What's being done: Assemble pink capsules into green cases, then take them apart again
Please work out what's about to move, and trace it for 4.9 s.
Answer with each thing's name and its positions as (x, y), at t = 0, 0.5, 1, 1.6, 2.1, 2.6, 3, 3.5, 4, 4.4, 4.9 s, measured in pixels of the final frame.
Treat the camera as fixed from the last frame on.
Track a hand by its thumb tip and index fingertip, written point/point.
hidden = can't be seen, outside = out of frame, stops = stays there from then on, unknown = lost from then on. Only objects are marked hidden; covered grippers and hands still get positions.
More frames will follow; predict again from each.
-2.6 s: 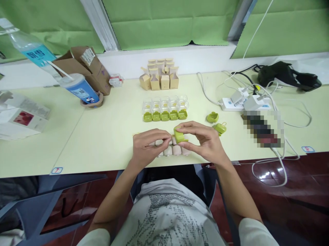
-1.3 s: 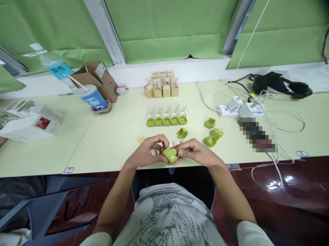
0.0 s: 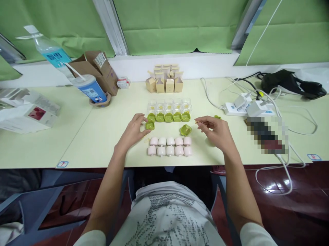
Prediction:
green plastic case: (186, 130) (186, 130) (186, 130) (185, 130) (188, 124) (166, 135) (171, 140) (173, 142) (174, 141) (177, 139) (175, 139)
left hand: (149, 130)/(149, 123) (148, 129)/(151, 121) (151, 128)/(150, 117) (143, 135)/(145, 136) (153, 133)/(155, 125) (170, 147)/(163, 128) (175, 155)/(171, 132) (177, 158)/(176, 133) (178, 156)/(178, 132) (179, 155)/(181, 132) (174, 149)/(178, 127)
right hand: (198, 123)/(194, 122) (194, 124)/(191, 123) (190, 127)/(186, 124) (188, 129)/(184, 125) (192, 123)/(188, 121) (177, 140)/(174, 133) (178, 143)/(178, 141) (176, 148)/(180, 143) (175, 148)/(182, 141) (175, 147)/(176, 128) (177, 143)/(169, 128)

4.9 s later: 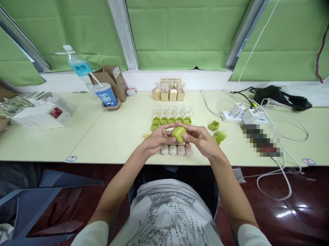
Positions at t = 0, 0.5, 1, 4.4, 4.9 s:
green plastic case: (179, 134) (180, 124) (165, 129) (164, 126) (164, 126)
left hand: (178, 141)/(181, 126) (160, 132)/(160, 128) (151, 130)/(152, 132) unknown
right hand: (181, 136)/(174, 125) (178, 130)/(177, 120) (169, 129)/(166, 131) (219, 182)/(211, 177) (212, 144)/(211, 137)

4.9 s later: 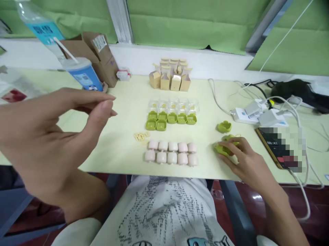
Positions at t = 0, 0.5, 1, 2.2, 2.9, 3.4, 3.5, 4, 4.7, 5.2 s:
green plastic case: (222, 149) (225, 135) (211, 137) (193, 116) (199, 136) (197, 132) (198, 131) (188, 141) (190, 147) (186, 131)
green plastic case: (231, 141) (238, 137) (224, 139) hidden hidden hidden hidden hidden hidden hidden
right hand: (222, 150)/(220, 140) (224, 137)/(230, 130) (215, 140)/(215, 133) (186, 126)/(184, 105) (187, 143)/(187, 119) (188, 140)/(193, 113) (188, 140)/(193, 113) (182, 149)/(178, 123) (189, 161)/(181, 136) (192, 132)/(184, 132)

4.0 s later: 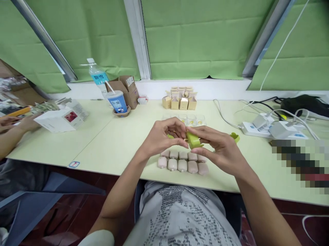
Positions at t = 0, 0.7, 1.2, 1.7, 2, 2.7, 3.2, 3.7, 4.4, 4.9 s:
green plastic case: (194, 140) (195, 146) (193, 136) (180, 124) (180, 123) (190, 132) (191, 135) (182, 140) stops
left hand: (195, 146)/(186, 133) (202, 155)/(197, 136) (202, 142)/(198, 126) (189, 132)/(182, 118) (183, 132)/(179, 123) (178, 133)/(175, 118) (162, 131)/(161, 126) stops
right hand: (190, 149)/(185, 127) (195, 156)/(189, 139) (196, 134)/(192, 139) (203, 135)/(206, 137) (219, 142)/(215, 142) (193, 135)/(190, 136) (182, 142)/(184, 138) (181, 145)/(182, 145) (182, 141)/(182, 140) (186, 137)/(184, 137)

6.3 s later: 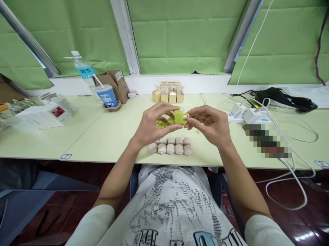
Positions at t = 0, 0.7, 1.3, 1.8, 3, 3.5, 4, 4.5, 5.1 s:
green plastic case: (178, 118) (179, 121) (178, 119) (182, 122) (175, 110) (178, 123) (182, 125) (178, 130) (178, 128)
left hand: (184, 128)/(182, 110) (183, 133)/(186, 112) (182, 130)/(185, 109) (184, 134)/(189, 111) (178, 119)/(175, 106) (178, 130)/(182, 112) (159, 121)/(159, 112) (153, 123)/(155, 118) (153, 123)/(155, 118)
right hand: (187, 121)/(188, 116) (185, 123)/(185, 120) (184, 121)/(185, 118) (184, 126)/(189, 116) (203, 129)/(204, 130) (182, 126)/(182, 122) (184, 128)/(185, 130) (181, 130)/(181, 133) (184, 128)/(180, 128)

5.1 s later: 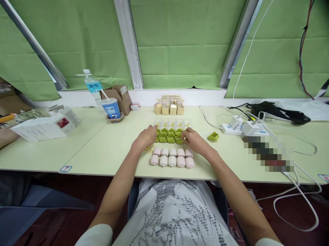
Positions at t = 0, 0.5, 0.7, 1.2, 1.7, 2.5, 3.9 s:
green plastic case: (213, 137) (213, 137) (206, 135) (188, 130) (180, 124) (180, 128) (173, 119)
left hand: (155, 134)/(157, 130) (156, 134)/(156, 131) (156, 132)/(156, 127) (189, 140)/(188, 120) (186, 135)/(183, 118) (185, 137)/(183, 121) (177, 120)/(174, 113)
right hand: (186, 139)/(182, 140) (190, 134)/(189, 135) (207, 135)/(208, 131) (186, 136)/(189, 122) (187, 129)/(187, 128) (185, 131)/(187, 130) (191, 130)/(186, 125)

